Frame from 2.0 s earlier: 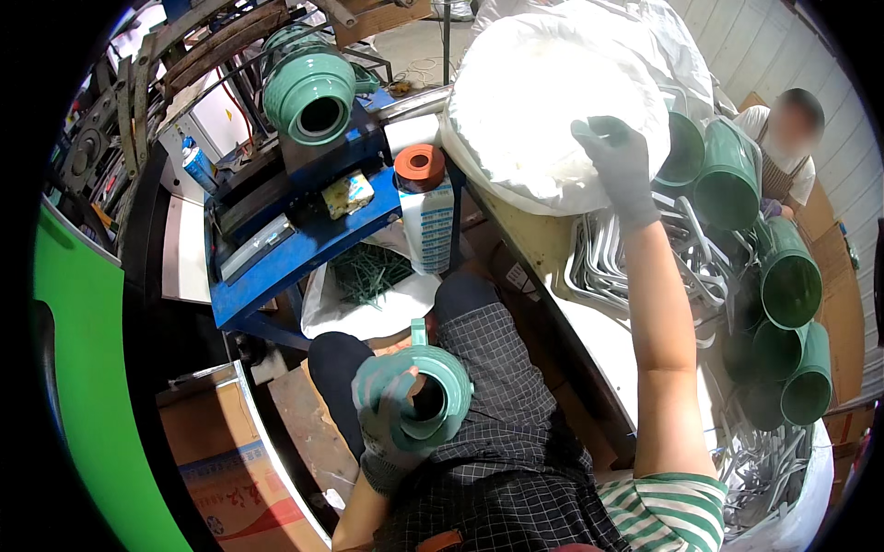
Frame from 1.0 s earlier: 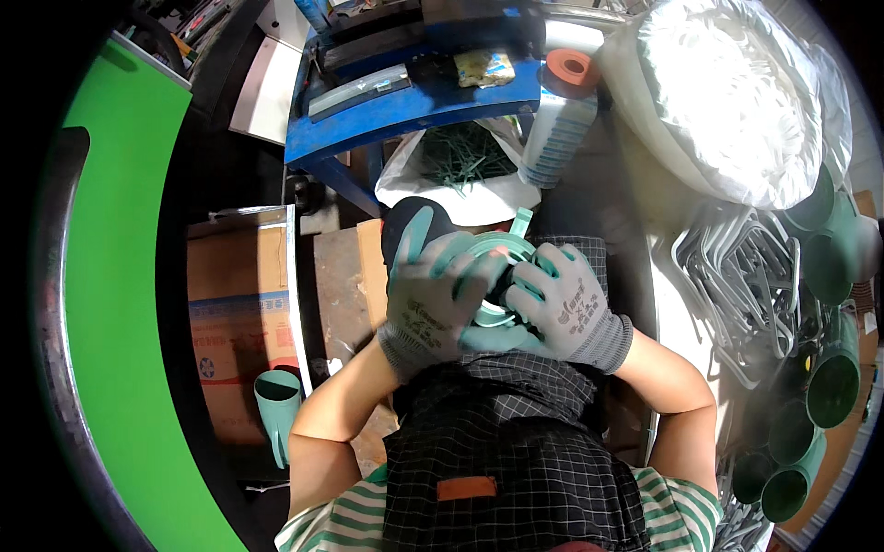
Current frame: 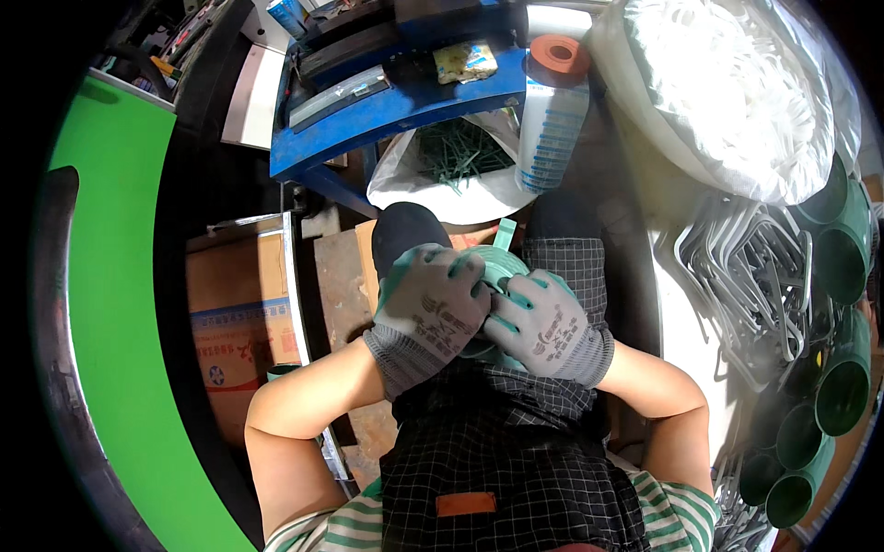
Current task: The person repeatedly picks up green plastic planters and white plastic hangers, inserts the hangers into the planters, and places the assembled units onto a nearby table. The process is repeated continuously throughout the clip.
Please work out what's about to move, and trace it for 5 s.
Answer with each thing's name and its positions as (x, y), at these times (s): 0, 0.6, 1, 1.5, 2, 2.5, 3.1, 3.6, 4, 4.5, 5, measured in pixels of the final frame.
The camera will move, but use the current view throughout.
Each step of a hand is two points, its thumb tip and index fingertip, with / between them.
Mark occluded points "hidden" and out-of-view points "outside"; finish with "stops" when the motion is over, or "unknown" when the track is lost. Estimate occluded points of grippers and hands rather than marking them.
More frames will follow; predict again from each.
green plastic jug-shaped shell: (489, 297) (487, 305) (487, 305) (487, 305) (505, 310) (507, 292) (506, 293) (529, 299) (714, 224) (608, 31) outside
green plastic jug-shaped shell: outside outside outside outside outside outside outside outside outside (388, 322) (461, 324)
strip of blue and white labels: (550, 138) (550, 138) (553, 139) (558, 141) (557, 169) stops
small blue and white sticker: hidden hidden hidden hidden (482, 259) (414, 254) (432, 241) hidden hidden hidden hidden
white plastic ring: hidden (480, 316) (480, 316) (480, 316) (511, 323) hidden hidden hidden hidden hidden hidden
left hand: (467, 309)/(467, 292) (451, 285)/(447, 256) (495, 195)/(481, 151) (506, 192)/(515, 174) (463, 263)/(463, 258) (386, 266)/(388, 249) (414, 256)/(398, 248) (454, 207)/(426, 164) (521, 29)/outside (392, 318)/(353, 327) (460, 327)/(439, 323)
right hand: (505, 344)/(494, 327) (571, 150)/(575, 138) (572, 154)/(562, 145) (577, 156)/(566, 149) (607, 307)/(583, 314) (559, 421)/(606, 329) (549, 416)/(600, 341) (624, 411)/(616, 330) (719, 378)/(704, 348) (731, 201)/(708, 134) outside

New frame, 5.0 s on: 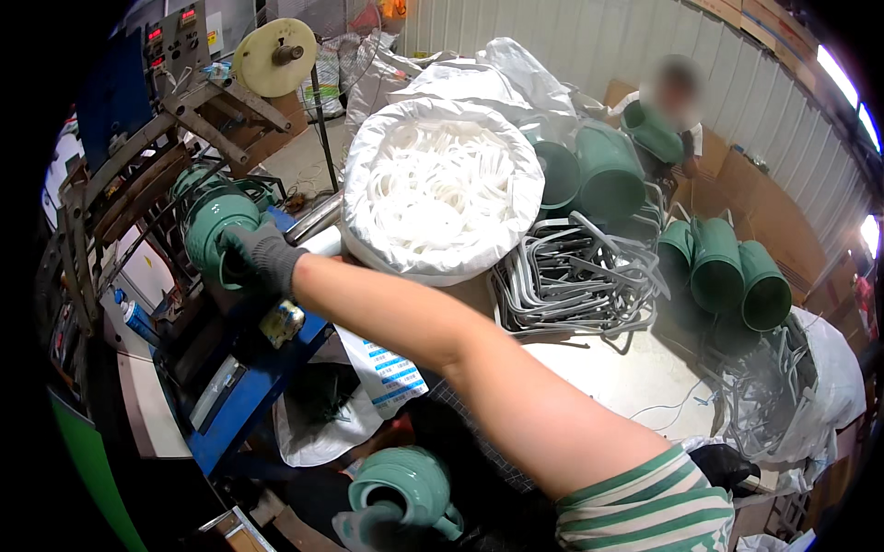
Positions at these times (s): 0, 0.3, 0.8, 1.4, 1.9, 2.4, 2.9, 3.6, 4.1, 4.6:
green plastic jug-shaped shell: (218, 228) (217, 229) (148, 313) stops
green plastic jug-shaped shell: (402, 494) (409, 489) (414, 476) (428, 477) (421, 478) (417, 485) (429, 518) (433, 516) (415, 534) (428, 303)
white U-shaped plastic hanger: hidden hidden (611, 247) (638, 220) (359, 311) (268, 440) (311, 446) (335, 445) (294, 481) (377, 240)
left hand: (408, 499)/(391, 505) (412, 503)/(397, 509) (421, 510)/(404, 515) (451, 510)/(426, 511) (388, 447)/(373, 429) (299, 467)/(312, 458) (379, 500)/(370, 469) outside/(417, 542) outside (278, 550)/(268, 517)
right hand: (222, 232)/(247, 213) (227, 229)/(243, 232) (585, 286)/(591, 275) (676, 221)/(671, 223) (443, 423)/(415, 385) (461, 456)/(431, 428) (467, 489)/(451, 485) (401, 447)/(395, 452) (409, 464)/(393, 418) (609, 284)/(576, 263)

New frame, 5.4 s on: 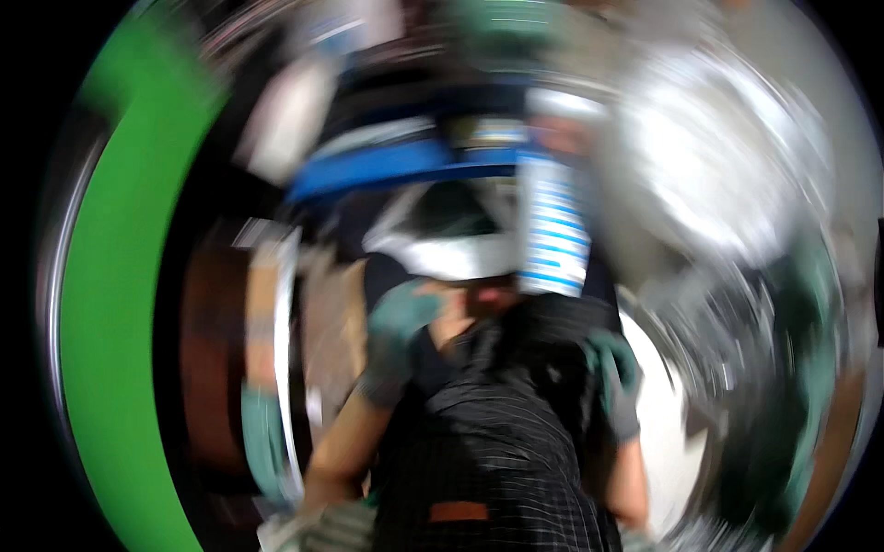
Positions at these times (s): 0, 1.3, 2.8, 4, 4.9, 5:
green plastic jug-shaped shell: (265, 442) (504, 284) (486, 257) (525, 345) (528, 304) (526, 309)
left hand: (435, 316)/(434, 290) (364, 326)/(381, 284) (504, 297)/(451, 238) (527, 386)/(520, 323) (503, 344)/(501, 306) (502, 342)/(499, 309)
right hand: (598, 353)/(593, 338) (460, 365)/(466, 308) (463, 302)/(494, 234) (718, 232)/(726, 218) (494, 357)/(492, 331) (492, 358)/(493, 333)

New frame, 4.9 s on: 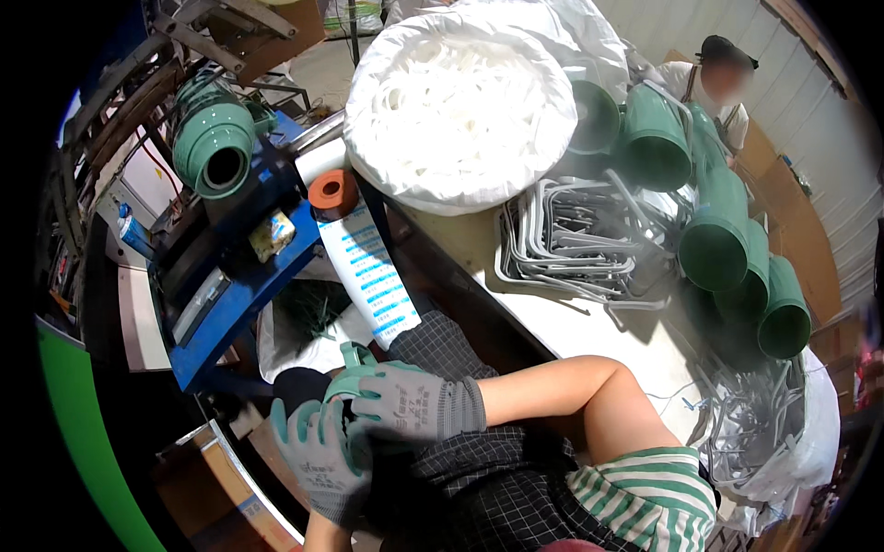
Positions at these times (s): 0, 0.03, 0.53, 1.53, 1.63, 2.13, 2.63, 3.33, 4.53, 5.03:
green plastic jug-shaped shell: (214, 142) (214, 142) (214, 142) (214, 142) (214, 142) (214, 142) (214, 142) (214, 142) (198, 164) (186, 247)
green plastic jug-shaped shell: (356, 386) (359, 391) (366, 409) (370, 417) (370, 417) (397, 418) (364, 398) (367, 406) (478, 187) (415, 125)
strip of blue and white labels: (370, 276) (370, 276) (370, 276) (354, 271) (352, 277) (365, 290) stops
small blue and white sticker: hidden hidden hidden hidden hidden (354, 389) (290, 403) (313, 398) hidden hidden
left hand: (364, 431)/(337, 406) (362, 431)/(339, 409) (343, 426)/(345, 412) (345, 332)/(331, 313) (332, 337)/(323, 325) (350, 404)/(349, 402) (284, 415)/(290, 411) (293, 425)/(277, 418) (276, 212)/(245, 190) (292, 342)/(280, 332)
right hand: (373, 442)/(352, 425) (373, 443)/(355, 425) (381, 453)/(367, 425) (387, 305)/(379, 280) (376, 309)/(369, 285) (462, 384)/(450, 387) (482, 459)/(467, 372) (479, 458)/(467, 384) (636, 295)/(597, 265) (579, 211)/(568, 180)

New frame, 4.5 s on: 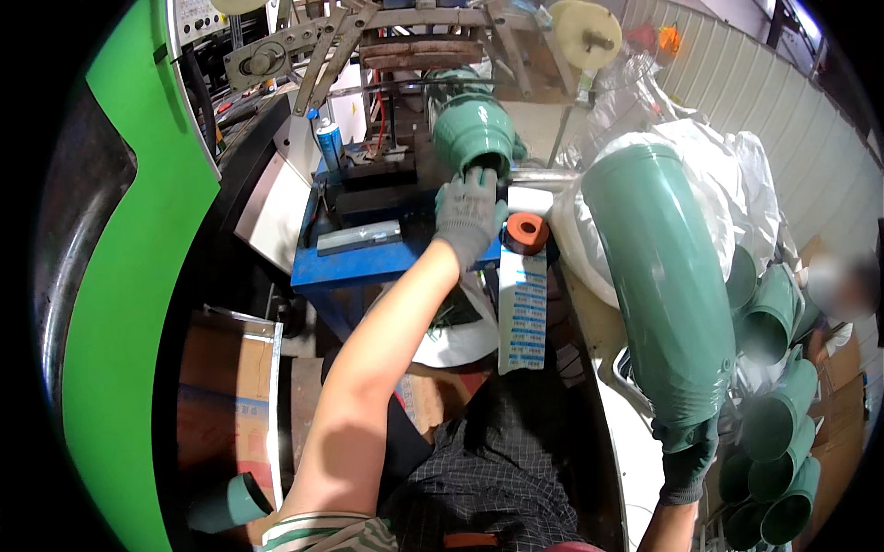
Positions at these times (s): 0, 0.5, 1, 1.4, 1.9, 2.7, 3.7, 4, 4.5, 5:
green plastic jug-shaped shell: (470, 134) (487, 195) (435, 398) (464, 431) (457, 419) (499, 434) (526, 427) (498, 428) (525, 438) (538, 434)
green plastic jug-shaped shell: (663, 290) (661, 231) (520, 192) (486, 129) (494, 135) (525, 140) stops
white U-shaped plastic hanger: hidden hidden hidden hidden hidden (734, 356) (454, 311) (410, 300) (418, 291) (429, 297)
white plastic ring: hidden hidden (438, 415) (472, 442) (438, 428) (472, 447) (492, 449) (453, 451) (505, 448) (522, 446)
left hand: (505, 214)/(491, 180) (491, 313)/(495, 300) (427, 434)/(423, 425) (449, 463)/(454, 453) (443, 455)/(429, 445) (452, 471)/(463, 457) (447, 402)/(440, 393) (413, 391)/(409, 382) (420, 367)/(428, 385) (422, 371)/(427, 389)
right hand: (714, 421)/(699, 389) (716, 339)/(715, 316) (602, 241)/(605, 214) (499, 141)/(514, 135) (518, 144)/(488, 142) (731, 367)/(743, 366) (494, 435)/(518, 343) (449, 474)/(452, 408) (487, 464)/(500, 407) (505, 449)/(518, 403)

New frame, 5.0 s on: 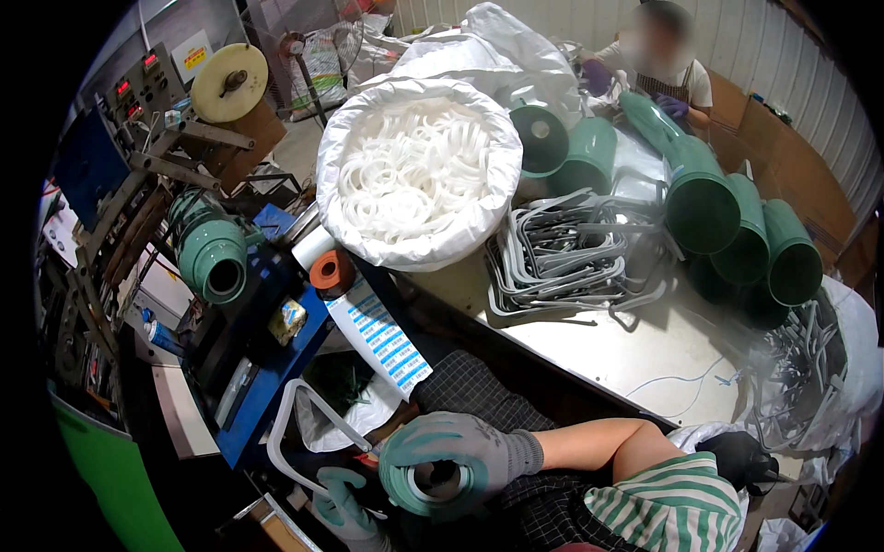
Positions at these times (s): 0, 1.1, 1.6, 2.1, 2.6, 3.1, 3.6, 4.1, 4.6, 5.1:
green plastic jug-shaped shell: (428, 472) (431, 465) (435, 460) (434, 456) (426, 479) (421, 498) (430, 504) (415, 514) (377, 510) (606, 109)
white U-shaped plastic hanger: (282, 421) (289, 416) (295, 411) (293, 374) (337, 371) (303, 441) (312, 436) (325, 435) (337, 489) hidden
white plastic ring: (438, 480) (439, 475) (443, 469) (480, 431) (473, 469) (447, 529) (450, 540) outside hidden hidden
left hand: (327, 478)/(353, 481) (338, 483)/(360, 484) (344, 477)/(363, 480) (358, 448)/(362, 452) (371, 452)/(374, 430) (359, 510)/(366, 512) (351, 506)/(357, 500) outside/(405, 523) outside/(248, 538) (276, 534)/(269, 505)
right hand: (430, 491)/(396, 455) (437, 496)/(403, 454) (444, 500)/(407, 449) (476, 476)/(450, 392) (486, 509)/(432, 433) (395, 434)/(384, 389) (391, 436)/(382, 430) (397, 460)/(384, 448) (434, 431)/(424, 405) (638, 133)/(626, 121)

